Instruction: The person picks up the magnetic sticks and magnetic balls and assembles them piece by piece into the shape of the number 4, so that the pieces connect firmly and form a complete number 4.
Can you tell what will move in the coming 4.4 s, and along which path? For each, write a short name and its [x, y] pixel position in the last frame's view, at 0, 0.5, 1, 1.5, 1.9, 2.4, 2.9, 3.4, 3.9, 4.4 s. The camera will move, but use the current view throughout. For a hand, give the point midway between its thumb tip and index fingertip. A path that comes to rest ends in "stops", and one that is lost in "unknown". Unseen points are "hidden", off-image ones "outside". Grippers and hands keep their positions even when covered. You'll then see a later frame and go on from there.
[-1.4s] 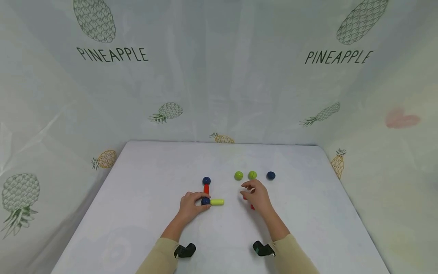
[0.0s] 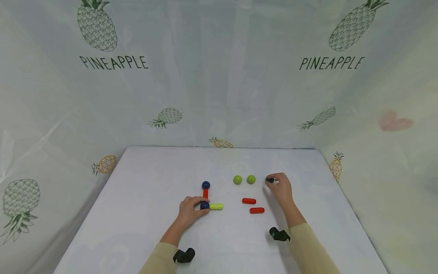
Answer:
dark blue magnetic ball: [270, 180] [270, 179] [270, 178] [270, 178] [270, 178] [268, 180] [263, 185] [258, 188] [251, 193] [243, 197]
right hand: [269, 182] [270, 180] [270, 180] [269, 180] [270, 179] [267, 182] [263, 186] [258, 191] [251, 195] [243, 199]

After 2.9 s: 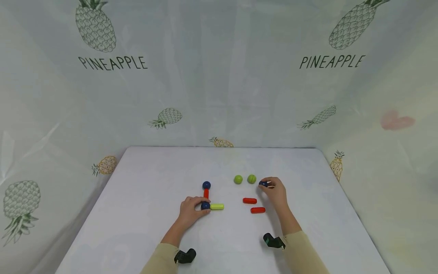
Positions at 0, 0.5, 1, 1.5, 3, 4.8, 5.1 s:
dark blue magnetic ball: [264, 184] [259, 188] [251, 193] [244, 197] [232, 206] [226, 207] [226, 207]
right hand: [264, 185] [259, 190] [251, 195] [244, 199] [230, 208] [224, 210] [224, 210]

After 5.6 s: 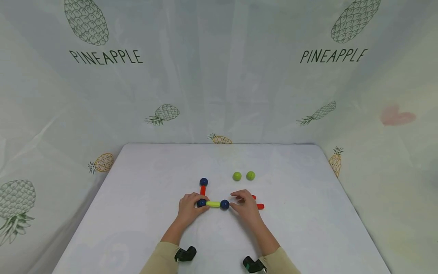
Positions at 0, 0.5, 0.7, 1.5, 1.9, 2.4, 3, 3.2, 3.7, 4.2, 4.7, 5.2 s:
red magnetic stick: [251, 197] [251, 197] [247, 197] [249, 197] [249, 196] [248, 196] [248, 195] [247, 194] [243, 192] [238, 192] [232, 190] [229, 190]
right hand: [231, 202] [241, 200] [244, 199] [248, 199] [247, 200] [246, 201] [246, 200] [246, 199] [241, 196] [235, 195] [230, 193] [228, 191]

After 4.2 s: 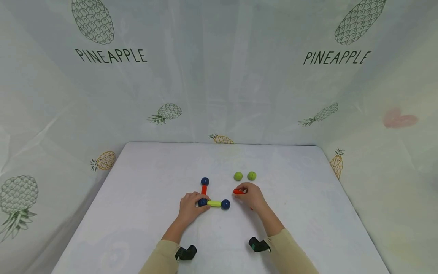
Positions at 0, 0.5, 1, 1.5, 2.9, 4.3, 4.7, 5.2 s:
red magnetic stick: [240, 192] [233, 190] [230, 190] [229, 189] [228, 191] stops
right hand: [236, 195] [231, 193] [229, 191] [227, 188] [227, 189] [225, 190] [227, 189] [232, 184]

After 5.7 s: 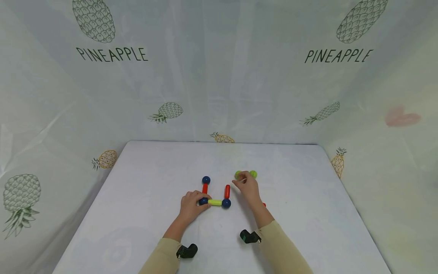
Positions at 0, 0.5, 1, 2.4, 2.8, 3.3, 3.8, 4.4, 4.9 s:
lime green magnetic ball: [239, 175] [239, 176] [238, 175] [237, 176] [237, 176] [236, 176] [232, 178] [229, 180] [227, 181]
right hand: [237, 180] [239, 178] [238, 177] [238, 177] [237, 177] [235, 178] [232, 179] [229, 181] [228, 181]

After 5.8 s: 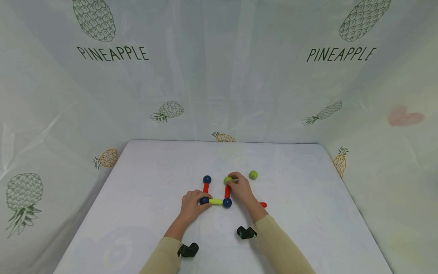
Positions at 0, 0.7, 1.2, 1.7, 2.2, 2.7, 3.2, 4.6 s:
right hand: [229, 180] [228, 180] [229, 180] [229, 181] [228, 180] [227, 180] [227, 179] [249, 192]

